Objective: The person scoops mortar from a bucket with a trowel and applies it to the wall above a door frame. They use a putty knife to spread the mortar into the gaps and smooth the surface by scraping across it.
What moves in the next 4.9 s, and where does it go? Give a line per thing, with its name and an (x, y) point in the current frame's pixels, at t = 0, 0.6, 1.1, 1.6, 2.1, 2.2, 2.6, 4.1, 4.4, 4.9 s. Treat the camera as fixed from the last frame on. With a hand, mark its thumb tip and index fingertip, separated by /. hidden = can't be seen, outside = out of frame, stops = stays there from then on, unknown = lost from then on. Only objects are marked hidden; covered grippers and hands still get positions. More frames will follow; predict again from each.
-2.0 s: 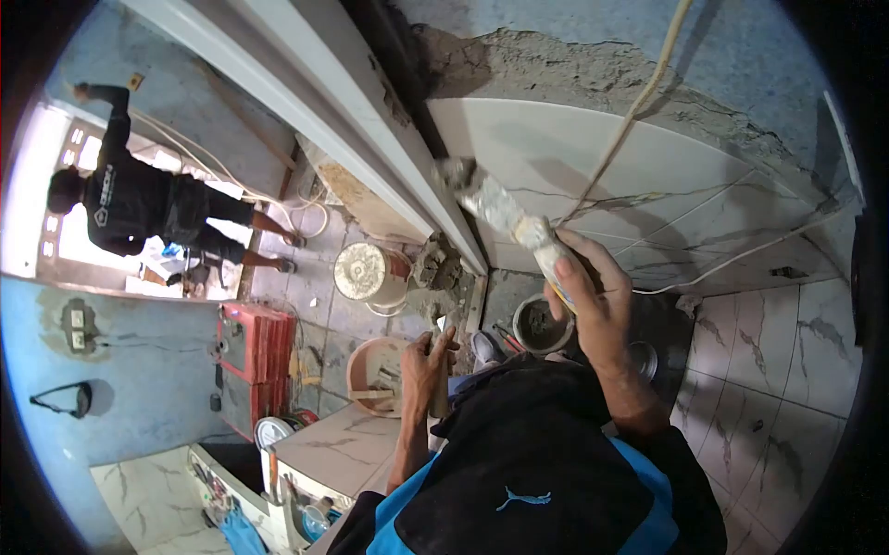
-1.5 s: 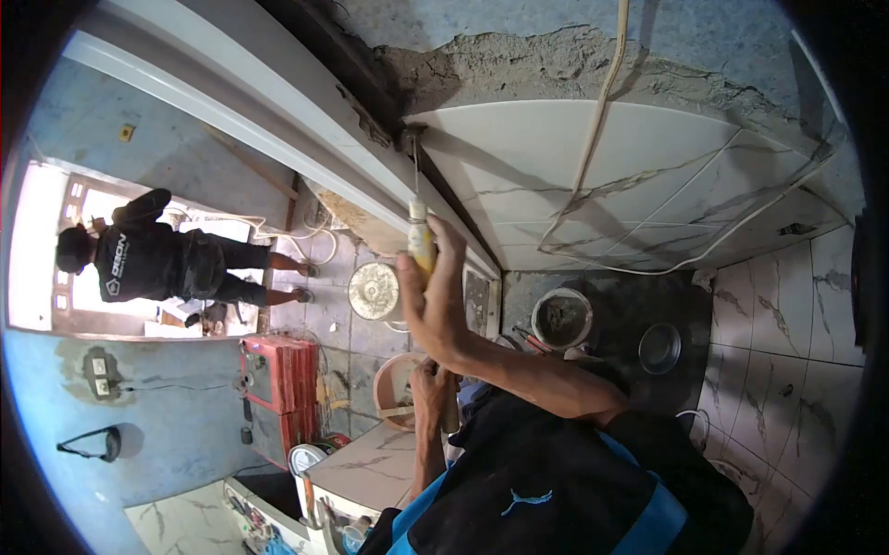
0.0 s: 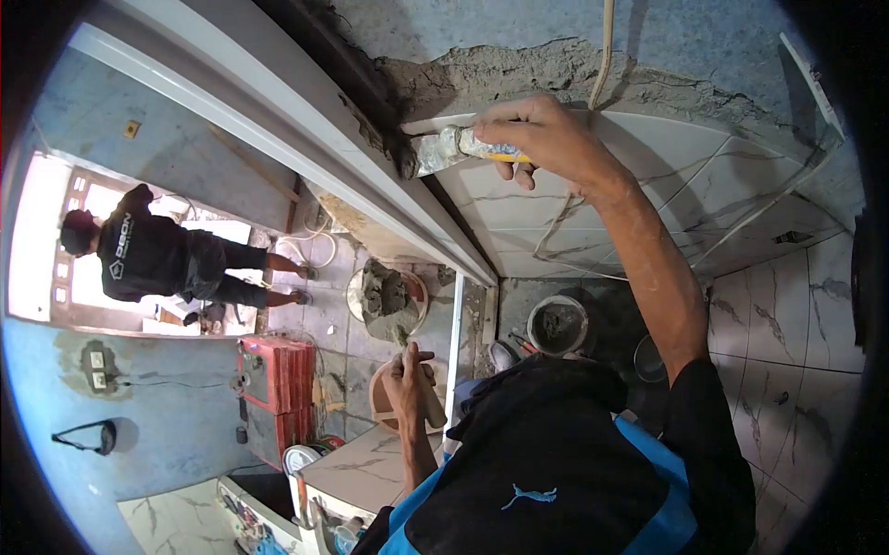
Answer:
putty knife with yellow handle: (465, 144) (454, 182) (350, 202) (387, 210) (423, 158) (420, 161) (449, 191) (452, 184) (440, 158) (401, 75)
trowel with wooden handle: (401, 337) (401, 340) (420, 401) (401, 336) (403, 339) (399, 343) (399, 344) (392, 347) (393, 353) (390, 355)
left hand: (411, 343)/(428, 357) (413, 346)/(429, 360) (406, 362)/(414, 374) (411, 346)/(425, 362) (415, 349)/(429, 363) (412, 354)/(425, 368) (409, 355)/(423, 369) (403, 358)/(417, 372) stops
right hand: (480, 132)/(477, 146) (466, 220)/(471, 180) (322, 257)/(359, 199) (408, 268)/(407, 202) (460, 197)/(440, 157) (451, 197)/(433, 158) (478, 221)/(463, 187) (473, 194)/(472, 173) (453, 151)/(461, 166) (403, 42)/(417, 65)

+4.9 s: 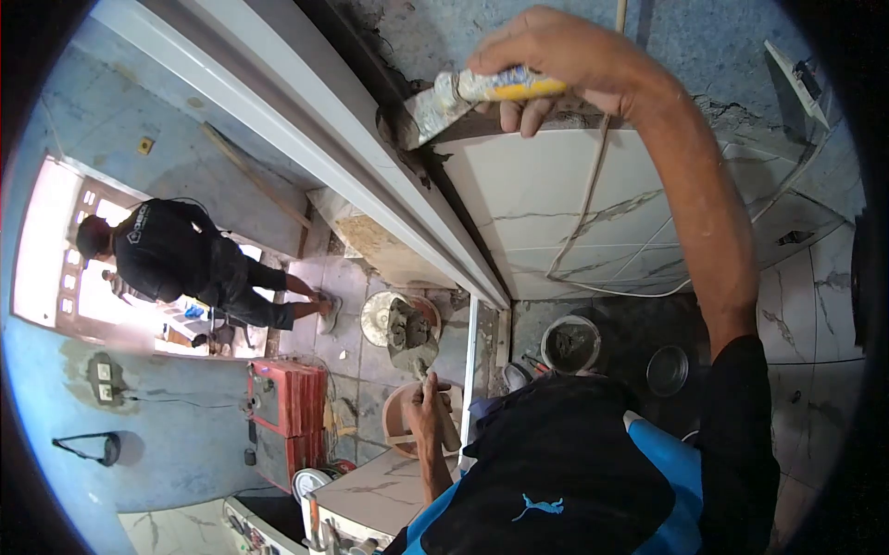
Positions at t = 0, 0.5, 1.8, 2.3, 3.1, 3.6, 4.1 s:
putty knife with yellow handle: (465, 89) (529, 180) (448, 110) (466, 79) (424, 81) outside (486, 313)
trowel with wooden handle: (421, 366) (423, 365) (431, 364) (429, 364) (432, 362) (432, 365) (440, 366)
left hand: (431, 374)/(445, 388) (434, 372)/(449, 387) (439, 371)/(449, 387) (439, 372)/(449, 387) (444, 372)/(454, 388) (444, 372)/(454, 386) (455, 384)/(465, 396)
right hand: (472, 61)/(475, 83) (550, 203)/(538, 188) (454, 106)/(460, 104) (488, 62)/(487, 70) (426, 65)/(435, 69) outside (511, 335)/(506, 306)

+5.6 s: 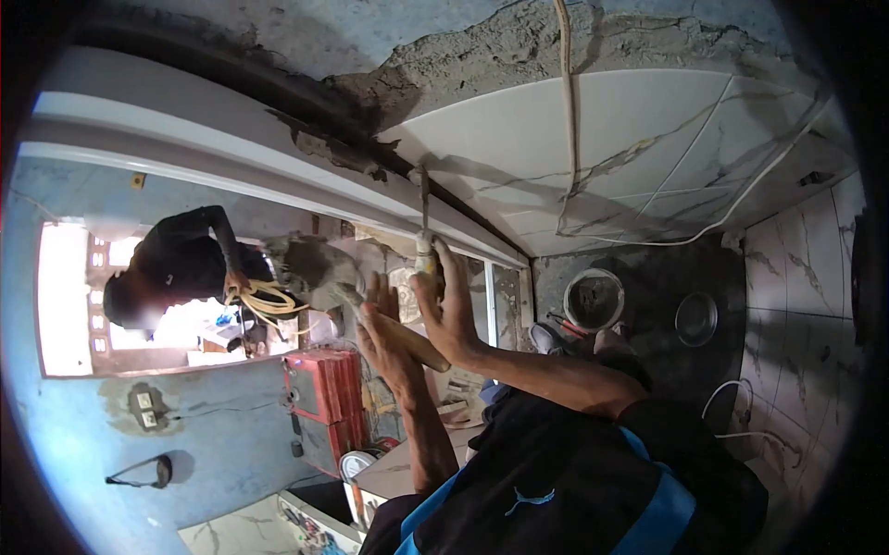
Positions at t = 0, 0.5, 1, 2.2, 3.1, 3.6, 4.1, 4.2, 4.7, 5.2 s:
putty knife with yellow handle: (425, 243) (391, 237) (403, 232) (458, 169) (437, 234) (414, 236) (469, 192) (468, 187) (459, 180) (472, 161)
trowel with wooden handle: (350, 297) (287, 280) (300, 256) (304, 254) stops
left hand: (364, 307)/(369, 283) (277, 280)/(298, 252) (291, 252)/(313, 221) (296, 253)/(309, 222) (300, 255)/(317, 222) stops
right hand: (417, 279)/(440, 239) (370, 272)/(405, 222) (399, 274)/(410, 222) (452, 152)/(462, 173) (436, 265)/(448, 225) (411, 277)/(423, 228) (481, 208)/(481, 183) (480, 204)/(480, 180) (474, 197)/(468, 173) (487, 175)/(480, 152)

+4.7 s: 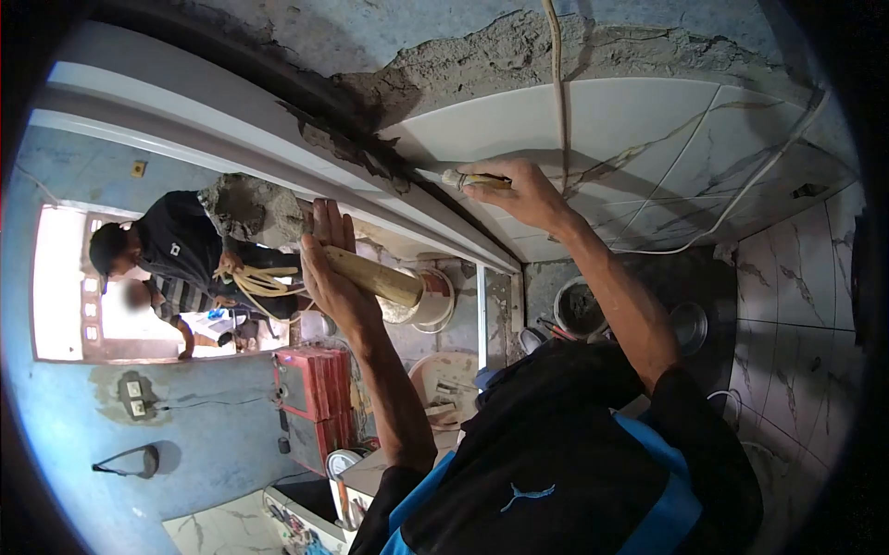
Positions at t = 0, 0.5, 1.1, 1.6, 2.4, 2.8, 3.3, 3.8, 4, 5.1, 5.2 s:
putty knife with yellow handle: (454, 178) (467, 159) (459, 158) (414, 145) (397, 125) (393, 100) (398, 82) (353, 87) (414, 84) (382, 113) (378, 112)
right hand: (468, 194)/(463, 171) (481, 172)/(475, 151) (475, 166)/(468, 146) (430, 154)/(428, 133) (418, 135)/(412, 112) (412, 109)/(408, 88) (422, 89)/(423, 73) (376, 87)/(376, 71) (433, 95)/(432, 75) (395, 116)/(396, 96) (394, 114)/(395, 96)

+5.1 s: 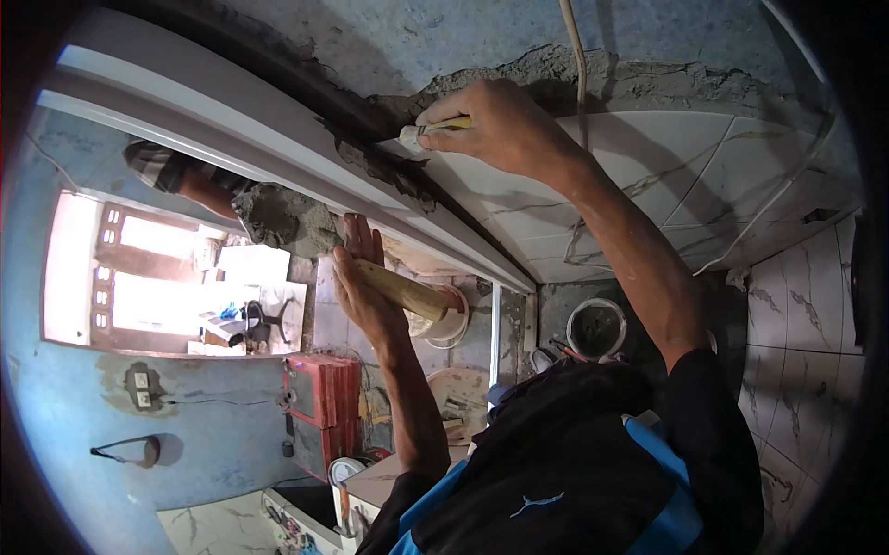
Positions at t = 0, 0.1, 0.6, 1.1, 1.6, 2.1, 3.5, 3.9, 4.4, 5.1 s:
putty knife with yellow handle: (414, 137) (410, 136) (484, 145) (418, 333) (465, 326) (488, 251) (482, 247) (496, 212) (468, 198) (502, 215)
trowel with wooden handle: (338, 248) (339, 248) (339, 254) (406, 358) (402, 348) (331, 280) (337, 250) stops
left hand: (334, 253)/(346, 221) (334, 254)/(345, 222) (340, 266)/(356, 240) (419, 363)/(439, 366) (419, 351)/(437, 357) (334, 283)/(335, 252) (338, 253)/(336, 228) (333, 254)/(346, 220) stops
right hand: (427, 141)/(428, 121) (426, 140)/(426, 121) (505, 163)/(504, 136) (450, 344)/(423, 333) (496, 340)/(480, 321) (490, 275)/(497, 251) (501, 281)/(491, 243) (506, 225)/(505, 208) (479, 208)/(484, 192) (507, 203)/(508, 202)

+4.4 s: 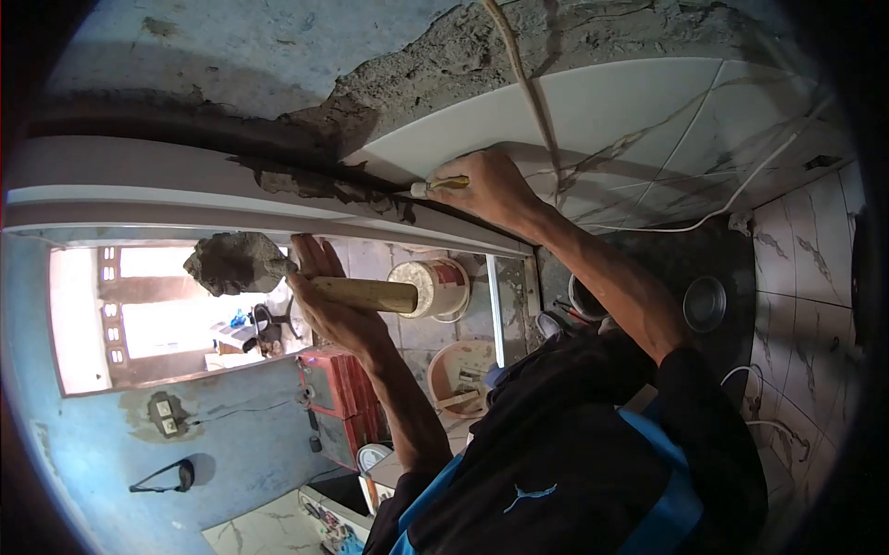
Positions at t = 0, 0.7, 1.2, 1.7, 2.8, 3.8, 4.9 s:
putty knife with yellow handle: (422, 189) (464, 200) (442, 195) (360, 144) (360, 243) (405, 298) (478, 274)
trowel with wooden handle: (292, 275) (290, 278) (294, 277) (293, 275) (289, 272) (406, 400) (440, 375)
left hand: (288, 283)/(296, 243) (284, 285)/(297, 244) (288, 283)/(295, 241) (289, 281)/(295, 241) (289, 284)/(298, 243) (396, 418)/(426, 417) (407, 403)/(426, 424)
right hand: (435, 199)/(439, 179) (465, 188)/(469, 185) (441, 179)/(444, 174) (340, 115)/(374, 129) (369, 283)/(376, 234) (432, 314)/(406, 289) (503, 288)/(492, 265)

